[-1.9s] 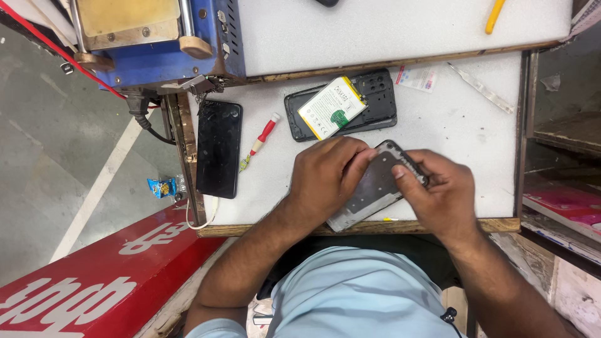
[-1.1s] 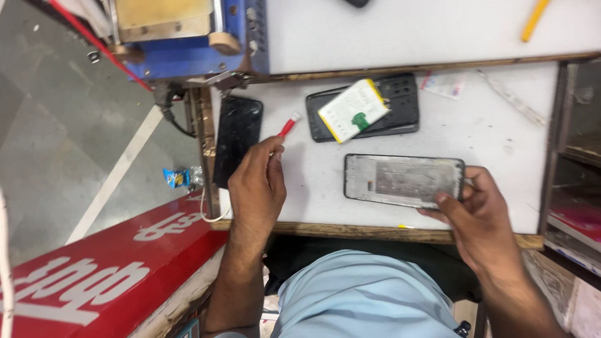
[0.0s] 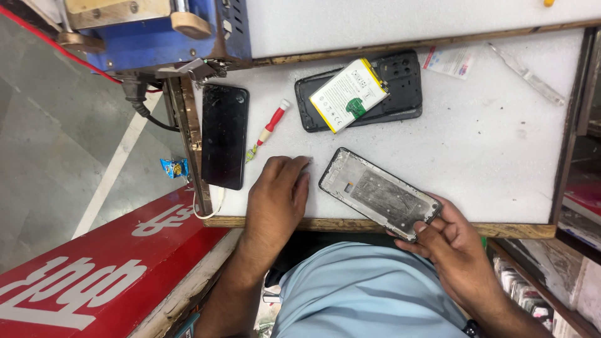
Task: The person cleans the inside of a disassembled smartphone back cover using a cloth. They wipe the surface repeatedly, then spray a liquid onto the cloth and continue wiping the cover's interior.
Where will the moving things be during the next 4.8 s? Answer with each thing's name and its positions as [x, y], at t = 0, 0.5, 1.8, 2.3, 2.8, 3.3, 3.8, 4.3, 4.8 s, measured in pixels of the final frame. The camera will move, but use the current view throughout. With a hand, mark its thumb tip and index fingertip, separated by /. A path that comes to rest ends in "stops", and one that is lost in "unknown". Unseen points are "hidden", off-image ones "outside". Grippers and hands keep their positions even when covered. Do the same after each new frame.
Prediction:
left hand: [303, 176]/[303, 158] [340, 161]/[335, 152] [364, 166]/[361, 158] [381, 177]/[376, 170] [380, 168]/[373, 168] [397, 185]/[388, 187] [422, 207]/[419, 195] [429, 219]/[429, 208] [435, 210]/[431, 203]
right hand: [421, 223]/[415, 196] [416, 225]/[408, 210] [413, 226]/[405, 219] [413, 224]/[405, 216] [414, 224]/[406, 210] [410, 226]/[403, 211] [411, 228]/[403, 208] [411, 226]/[403, 211] [409, 226]/[405, 220]

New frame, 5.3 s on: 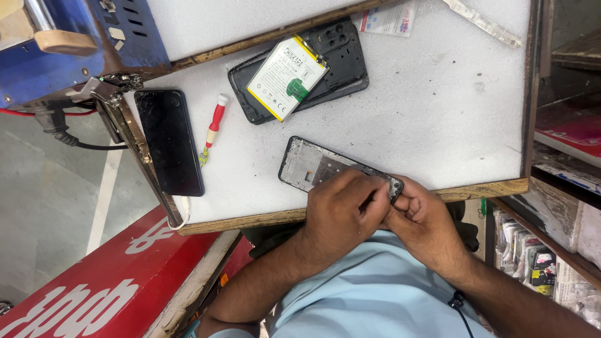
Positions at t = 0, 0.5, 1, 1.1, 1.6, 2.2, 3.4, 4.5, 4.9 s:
gray phone frame with black rim: [338, 175] [339, 174] [338, 174] [339, 174] [342, 175] [341, 177] [339, 176] [342, 178] [349, 181]
left hand: [388, 191]/[381, 184] [393, 197]/[388, 188] [385, 187]/[378, 183] [382, 184]/[373, 180] [400, 197]/[392, 194] [356, 183]/[361, 162] [390, 198]/[383, 187] [390, 196]/[386, 187] [310, 164]/[302, 157]

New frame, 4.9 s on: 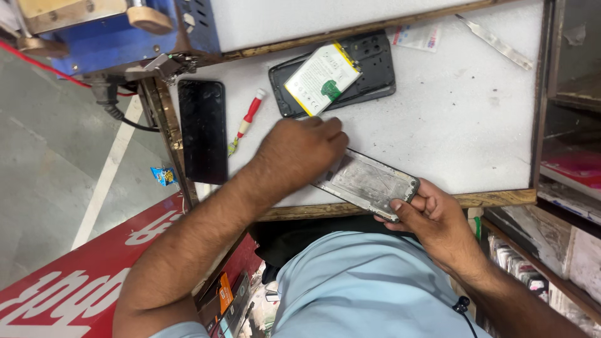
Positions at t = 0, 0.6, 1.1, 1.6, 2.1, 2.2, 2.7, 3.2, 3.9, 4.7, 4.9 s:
gray phone frame with black rim: [363, 181] [363, 180] [365, 179] [399, 192] [413, 216] [405, 213] [364, 162] [362, 153] [372, 163] stops
left hand: [334, 158]/[328, 150] [326, 154]/[319, 149] [307, 144]/[307, 141] [281, 164]/[280, 162] [280, 183]/[282, 180] [279, 185]/[285, 181] [324, 197]/[325, 189] [348, 209]/[340, 186] [350, 209]/[338, 200] [358, 206]/[347, 197] [355, 204]/[344, 197]
right hand: [397, 201]/[388, 188] [396, 202]/[390, 193] [400, 204]/[394, 194] [451, 219]/[440, 204] [466, 235]/[459, 212] [462, 237]/[451, 219] [402, 199]/[396, 173] [386, 198]/[380, 173] [406, 125]/[400, 102] [407, 121]/[402, 115] [400, 128]/[402, 114]

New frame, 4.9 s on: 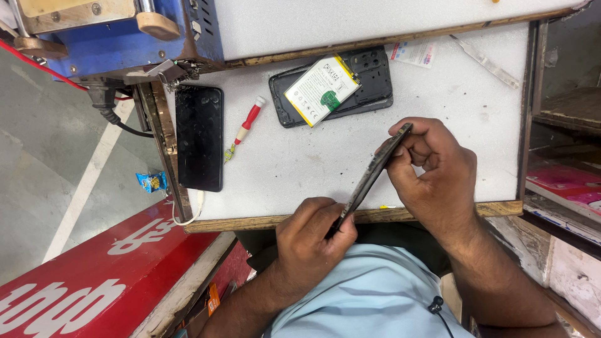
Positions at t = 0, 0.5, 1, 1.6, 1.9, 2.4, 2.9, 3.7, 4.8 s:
gray phone frame with black rim: [371, 178] [374, 176] [375, 175] [378, 178] [371, 176] [340, 153] [362, 157] [357, 159] [369, 162]
small metal blade: hidden hidden hidden hidden [329, 224] [305, 213] hidden hidden hidden
left hand: [352, 216]/[341, 209] [357, 219]/[345, 209] [355, 216]/[345, 207] [356, 219]/[346, 209] [349, 217]/[338, 211] [331, 204]/[321, 199] [344, 207]/[330, 200] stops
right hand: [396, 144]/[398, 131] [406, 129]/[401, 121] [401, 142]/[404, 122] [411, 135]/[406, 122] [404, 142]/[392, 123] [366, 204]/[360, 173] [380, 169]/[374, 163] [369, 174]/[371, 159] [372, 183]/[370, 183]

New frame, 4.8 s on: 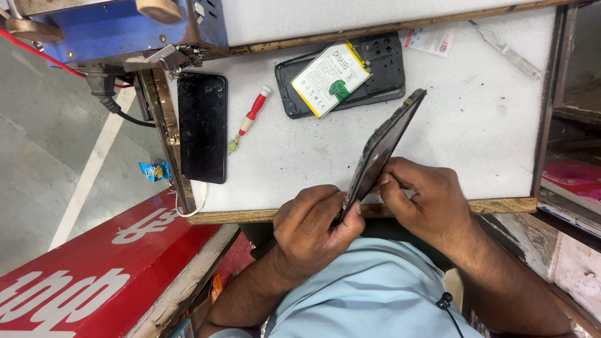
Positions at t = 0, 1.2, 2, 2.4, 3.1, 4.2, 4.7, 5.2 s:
gray phone frame with black rim: [381, 155] [403, 172] [333, 126] [380, 164] [388, 150] [385, 156] [383, 156] [378, 161]
left hand: [358, 201]/[342, 196] [362, 208]/[345, 196] [337, 183]/[332, 181] [342, 197]/[340, 186] [399, 125]/[402, 108] [408, 116]/[409, 101] [410, 117]/[411, 100] [443, 154]/[441, 140]
right hand: [383, 177]/[380, 177] [387, 179]/[382, 170] [405, 170]/[393, 152] [400, 159]/[392, 141] [400, 164]/[409, 126] [399, 164]/[410, 129] [400, 164]/[408, 132] [400, 174]/[414, 137]

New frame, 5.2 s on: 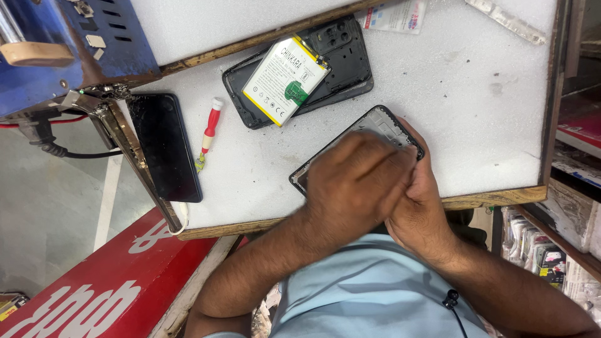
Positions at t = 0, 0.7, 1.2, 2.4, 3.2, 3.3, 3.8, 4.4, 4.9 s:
gray phone frame with black rim: [357, 163] [355, 166] [357, 165] [350, 175] [350, 171] [351, 171] [348, 173] [354, 165] [360, 179]
left hand: [415, 164]/[409, 150] [428, 177]/[427, 158] [373, 124]/[365, 114] [379, 152]/[372, 139] [397, 166]/[391, 153] [408, 181]/[404, 168] [405, 187]/[412, 173] [329, 207]/[322, 196] [338, 229]/[323, 223]
right hand: [380, 178]/[397, 129] [376, 178]/[397, 126] [377, 173]/[393, 127] [371, 185]/[386, 136] [372, 191]/[395, 126] [371, 184]/[396, 128] [367, 184]/[385, 130] [387, 165]/[389, 132] [399, 144]/[401, 132]

